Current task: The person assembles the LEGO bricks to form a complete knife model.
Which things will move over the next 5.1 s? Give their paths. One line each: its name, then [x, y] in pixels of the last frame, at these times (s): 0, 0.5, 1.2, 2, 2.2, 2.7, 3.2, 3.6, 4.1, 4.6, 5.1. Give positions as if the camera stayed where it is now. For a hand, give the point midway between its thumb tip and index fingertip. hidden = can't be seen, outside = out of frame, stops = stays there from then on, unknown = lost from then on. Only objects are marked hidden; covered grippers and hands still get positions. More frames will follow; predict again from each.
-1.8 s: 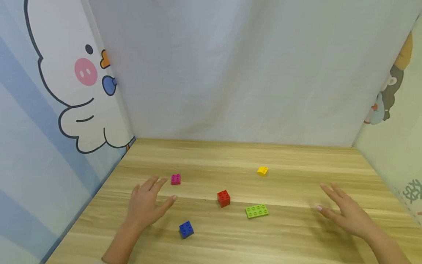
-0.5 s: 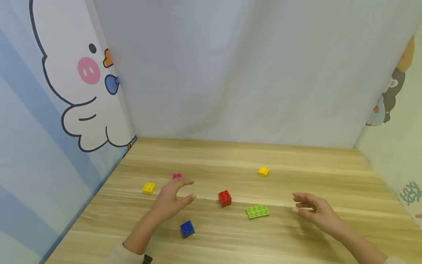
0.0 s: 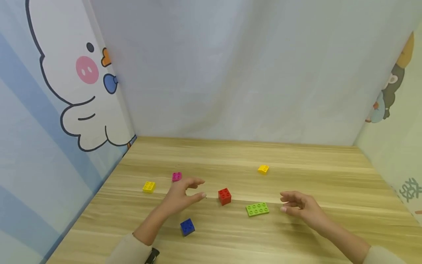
red square brick: [224, 196] [224, 196] [224, 196] [225, 195] [225, 195] [227, 191] [232, 192] [235, 195] [239, 195] [240, 197] [240, 199]
lime green flat plate: [257, 209] [257, 209] [257, 209] [256, 209] [257, 210] [258, 205] [260, 196] [256, 194] [252, 189] [247, 187] [240, 189]
left hand: [203, 184] [211, 185] [219, 189] [221, 193] [221, 192] [223, 188] [228, 189] [232, 190] stops
right hand: [275, 196] [263, 194] [258, 198] [255, 206] [255, 206] [256, 202] [257, 195] [254, 192] [250, 187] [245, 185] [239, 187]

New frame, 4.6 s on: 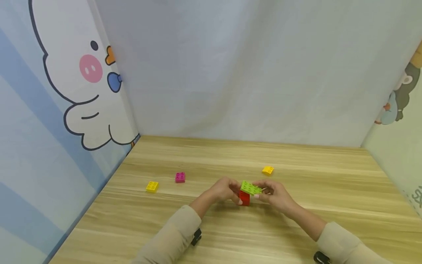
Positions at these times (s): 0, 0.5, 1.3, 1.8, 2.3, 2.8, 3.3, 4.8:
lime green flat plate: [251, 188] [245, 191] stops
left hand: [238, 193] [237, 194] [238, 192] [238, 193] [238, 193] [238, 193] [238, 193] [220, 192]

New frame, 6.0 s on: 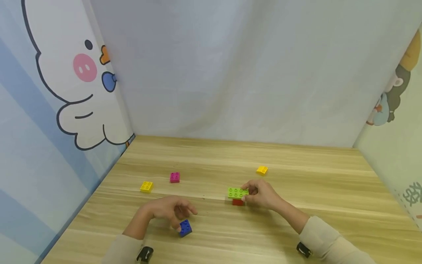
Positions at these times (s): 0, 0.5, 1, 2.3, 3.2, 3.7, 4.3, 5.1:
blue square brick: [185, 228] [185, 227] [187, 227] [204, 202] [215, 191] [220, 184] [227, 184] [234, 187]
left hand: [188, 216] [186, 218] [184, 219] [200, 197] [211, 187] [216, 180] [224, 180] [230, 182]

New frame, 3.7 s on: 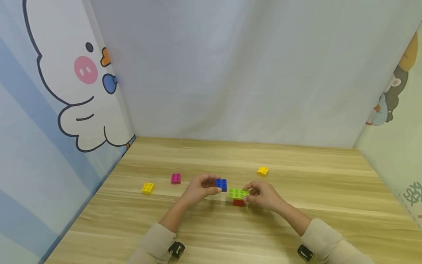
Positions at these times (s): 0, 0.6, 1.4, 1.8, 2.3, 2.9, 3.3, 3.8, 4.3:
blue square brick: [222, 185] [228, 185] [235, 187] [237, 188] stops
left hand: [217, 181] [225, 181] [231, 183] [233, 183] [235, 185] stops

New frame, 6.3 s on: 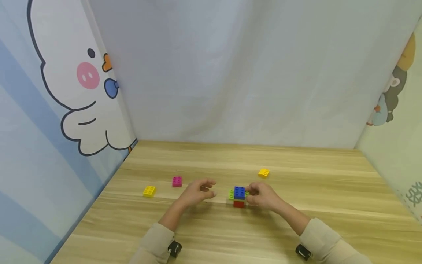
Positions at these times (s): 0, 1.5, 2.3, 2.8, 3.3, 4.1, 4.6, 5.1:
magenta square brick: [177, 181] [177, 181] [177, 181] [177, 181] [177, 181] [178, 179] [183, 180] [189, 182]
left hand: [213, 185] [197, 178] [185, 172] [181, 174] [177, 177] [177, 177] [183, 178] [188, 180]

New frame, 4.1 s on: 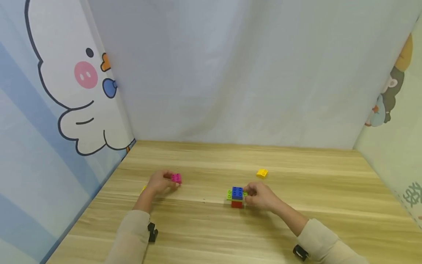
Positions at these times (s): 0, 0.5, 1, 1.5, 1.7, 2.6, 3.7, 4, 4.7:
magenta square brick: [176, 178] [181, 179] [186, 181] [195, 180] [198, 179] [211, 183] [223, 185] [227, 187] [234, 188]
left hand: [175, 177] [181, 178] [186, 179] [195, 178] [197, 177] [210, 180] [221, 184] [225, 184] [232, 185]

